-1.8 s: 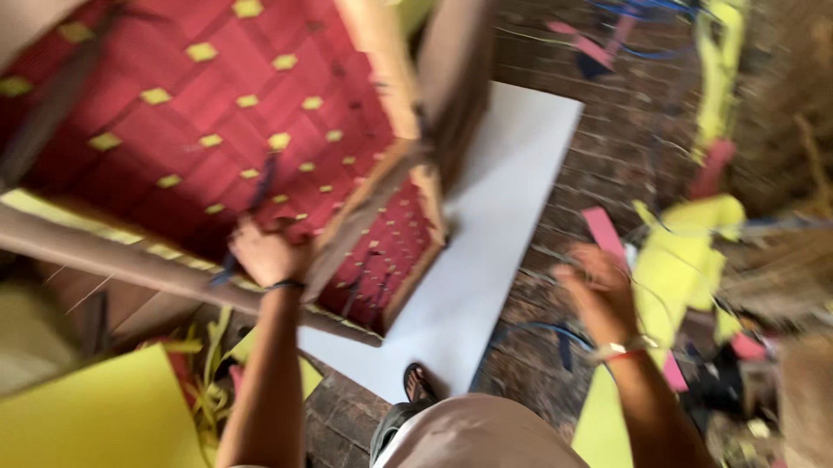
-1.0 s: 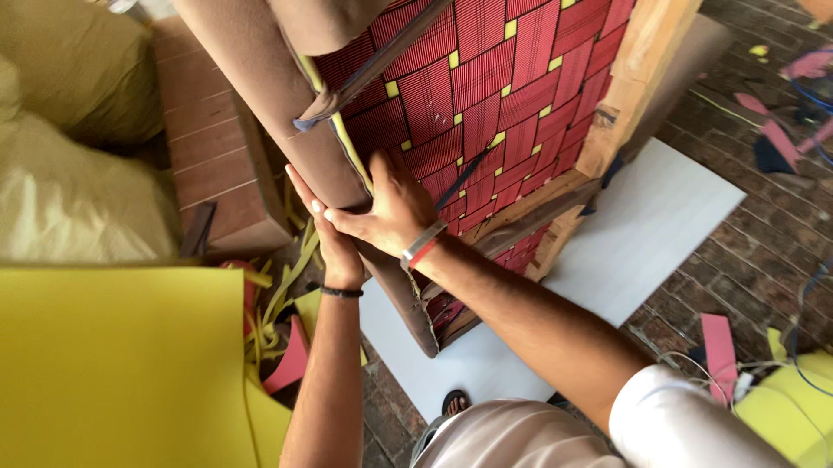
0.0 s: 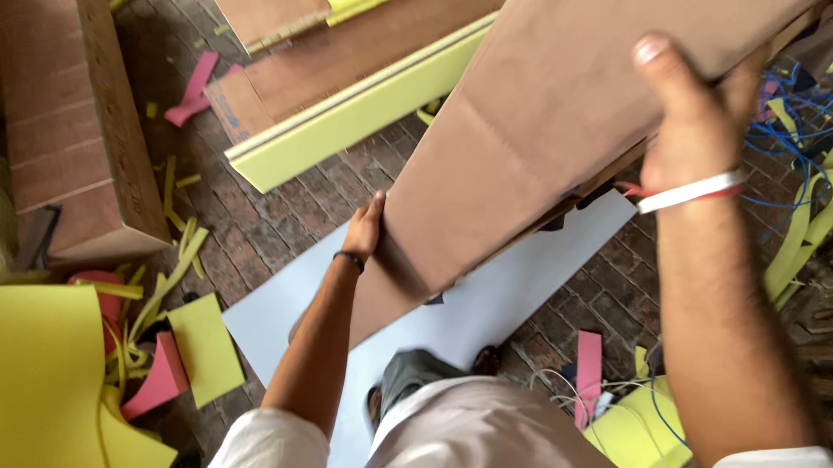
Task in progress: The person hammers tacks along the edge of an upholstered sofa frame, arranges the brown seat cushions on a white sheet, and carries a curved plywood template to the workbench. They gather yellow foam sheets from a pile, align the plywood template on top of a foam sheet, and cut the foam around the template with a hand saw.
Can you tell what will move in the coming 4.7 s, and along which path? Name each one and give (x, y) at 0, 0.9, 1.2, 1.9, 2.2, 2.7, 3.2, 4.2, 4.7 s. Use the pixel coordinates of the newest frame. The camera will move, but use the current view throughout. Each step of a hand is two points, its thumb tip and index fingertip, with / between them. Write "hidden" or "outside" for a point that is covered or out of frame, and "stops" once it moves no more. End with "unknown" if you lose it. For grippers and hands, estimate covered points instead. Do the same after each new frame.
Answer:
long brown upholstered sofa frame with red webbing: (514, 175) (590, 126) (589, 122) (581, 118) (579, 114) (570, 119) stops
curved brown upholstered armrest: (520, 124) (520, 124) (520, 124) (520, 124) (520, 124) (520, 124) (520, 124) (504, 110) (509, 99)
left hand: (378, 196)/(385, 208) (498, 161)/(482, 159) (532, 175)/(497, 166) (574, 181)/(538, 173) (572, 182)/(539, 173) (553, 186)/(539, 189) (524, 195)/(513, 198) (500, 122)/(503, 156) (514, 129)/(509, 149)
right hand: (645, 63)/outside outside outside/(720, 11) (625, 97)/(638, 76) (592, 131)/(584, 117) (583, 132)/(580, 126) (579, 135)/(577, 133) (518, 60)/(521, 65) (549, 46)/(553, 47)

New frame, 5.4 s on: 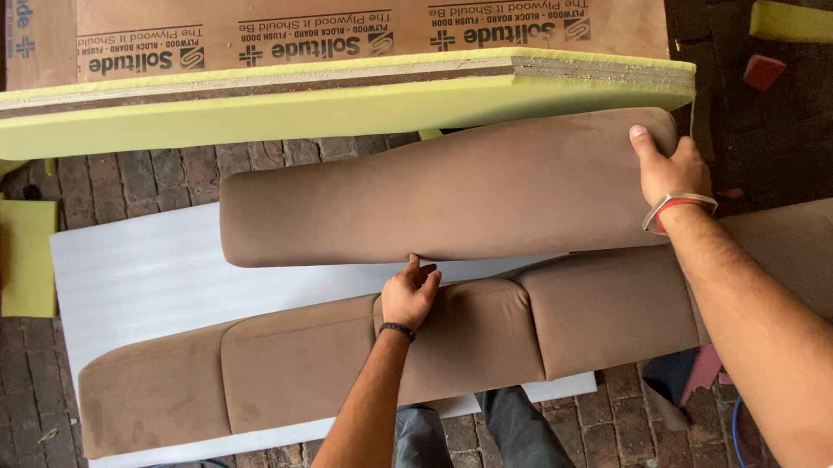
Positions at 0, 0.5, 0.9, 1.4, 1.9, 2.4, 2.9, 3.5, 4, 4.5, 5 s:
long brown upholstered sofa frame with red webbing: (521, 331) (526, 333) (535, 329) (538, 331) (538, 327) (532, 333) (525, 328) (522, 350) (510, 405) (495, 405) (496, 410)
curved brown upholstered armrest: (456, 195) (468, 216) (478, 251) stops
left hand: (437, 273)/(417, 253) (374, 347)/(367, 322) (384, 350)/(381, 327) (339, 384)/(365, 384) (300, 343)/(320, 332) (299, 340)/(320, 330) (299, 342)/(286, 343) (452, 314)/(434, 285) (449, 458)/(434, 416) outside/(437, 459) outside/(436, 450)
right hand: (633, 129)/(671, 144) (646, 163)/(680, 152) (577, 294)/(613, 264) (598, 326)/(640, 339) (608, 325)/(582, 319) (619, 320)/(607, 314) (611, 318)/(623, 327) (522, 303)/(542, 280) (532, 445)/(554, 414) outside/(523, 451) outside/(533, 456)

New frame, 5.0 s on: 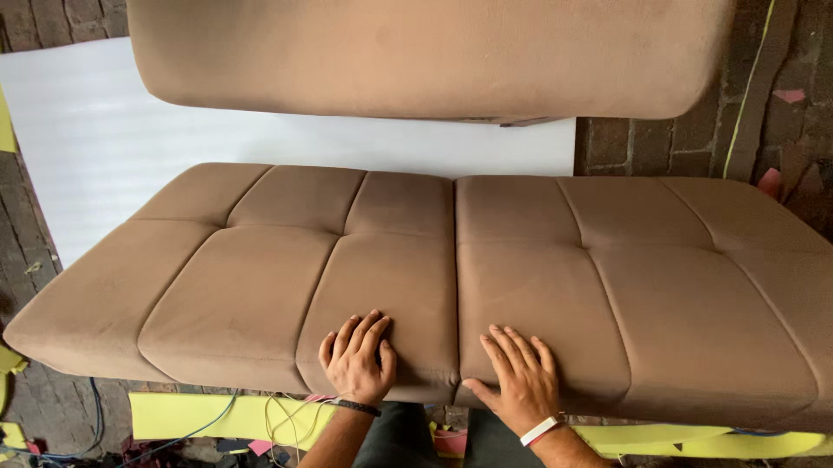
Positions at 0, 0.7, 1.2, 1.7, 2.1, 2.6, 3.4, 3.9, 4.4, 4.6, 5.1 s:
long brown upholstered sofa frame with red webbing: (457, 286) (465, 313) (459, 337) (450, 358) (456, 375) (533, 371) (527, 399) (511, 407) stops
left hand: (383, 341)/(383, 317) (466, 320)/(458, 294) (399, 317)/(384, 292) (397, 340)/(391, 321) (416, 364)/(406, 346) (630, 385)/(608, 342) outside/(612, 446) outside outside outside outside
right hand: (467, 382)/(488, 335) (492, 322)/(502, 295) (558, 313)/(579, 300) (407, 358)/(445, 326) (419, 377)/(452, 345) (651, 403)/(700, 375) outside/(695, 443) outside outside outside outside

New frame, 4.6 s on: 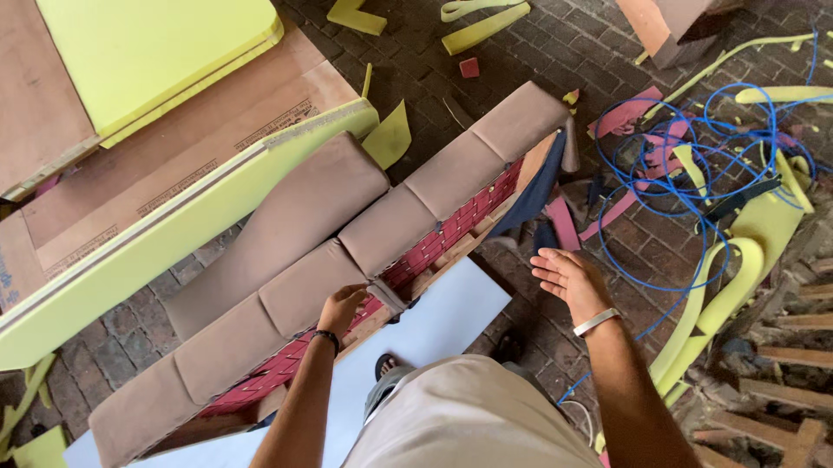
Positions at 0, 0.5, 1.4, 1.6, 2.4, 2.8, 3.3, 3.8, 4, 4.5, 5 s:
left hand: (363, 292)/(366, 287) (437, 276)/(437, 270) (520, 241)/(535, 211) (549, 281)/(562, 259) (556, 236)/(575, 226) (526, 89)/(531, 99) (522, 52)/(520, 62) outside/(582, 3) (625, 23)/(619, 27) (679, 167)/(684, 161) (678, 466)/outside
right hand: (555, 255)/(543, 254) (630, 232)/(605, 240) (643, 262)/(541, 220) (600, 282)/(521, 266) (631, 225)/(559, 237) (782, 300)/(733, 287) (753, 286)/(719, 274) (750, 257)/(720, 246) (736, 291)/(710, 277) (670, 412)/(655, 390) outside

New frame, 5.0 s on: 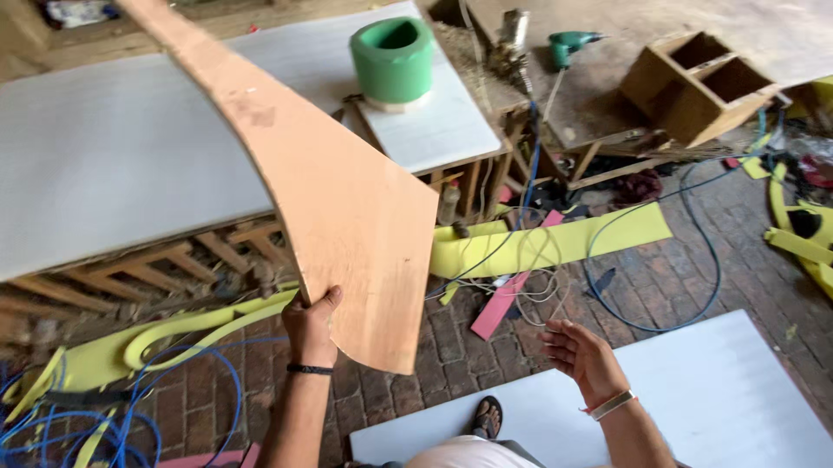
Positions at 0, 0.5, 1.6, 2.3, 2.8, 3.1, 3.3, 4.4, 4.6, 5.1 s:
curved plywood template: (332, 208) (641, 180) outside (777, 56) stops
wooden two-compartment box: (696, 88) (696, 88) (684, 95) (640, 109) (630, 116) (634, 78) (585, 3) (523, 24) stops
hammer with wrapped handle: hidden hidden (727, 60) (727, 60) (727, 60) (727, 60) (725, 65) (720, 83) stops
left hand: (338, 290)/(326, 275) (551, 208)/(548, 211) (736, 100)/(721, 96) (672, 126)/(648, 115) (625, 139)/(615, 145) (628, 90)/(616, 98) outside/(571, 3) (644, 95)/(637, 99) (680, 122)/(671, 125) (697, 135)/(686, 140)
right hand: (566, 322)/(546, 325) (707, 325)/(689, 320) outside (720, 106)/(710, 116) (674, 117)/(669, 115) (678, 90)/(677, 92) (619, 11)/(612, 14) (719, 132)/(726, 116) (720, 134)/(726, 116) (735, 136)/(734, 133)

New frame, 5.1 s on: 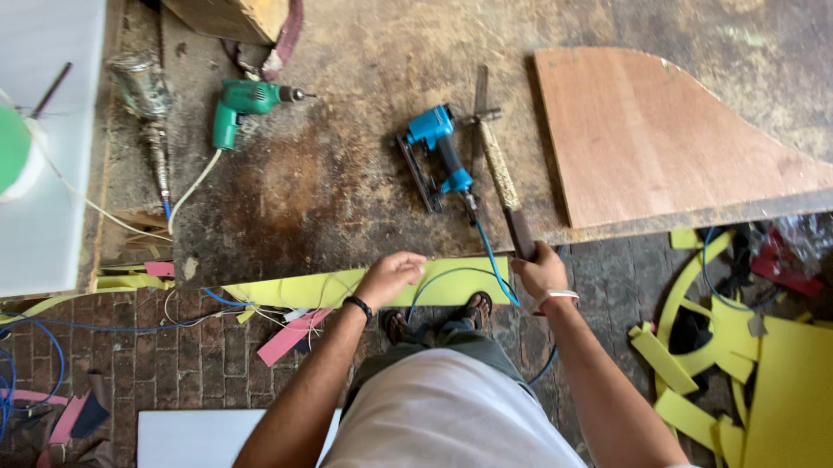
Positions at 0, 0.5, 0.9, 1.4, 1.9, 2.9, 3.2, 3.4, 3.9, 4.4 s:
hammer with wrapped handle: (502, 182) (274, 175) stops
blue pneumatic staple gun: (436, 153) (436, 153) (435, 170) (569, 336) outside outside (832, 107) (828, 119) hidden hidden
left hand: (420, 269)/(422, 261) (367, 286)/(370, 279) (327, 287)/(337, 282) (370, 262)/(380, 261) (511, 242)/(517, 244) (571, 214)/(564, 211) (539, 232)/(533, 227) (511, 251)/(506, 245) (444, 317)/(445, 306) (425, 313)/(426, 304)
right hand: (509, 264)/(525, 251) (386, 204)/(407, 181) (441, 193)/(462, 187) (567, 338)/(573, 338) outside outside (789, 122)/(794, 109) (623, 165)/(622, 145) (516, 253)/(505, 233) (496, 223)/(488, 205)

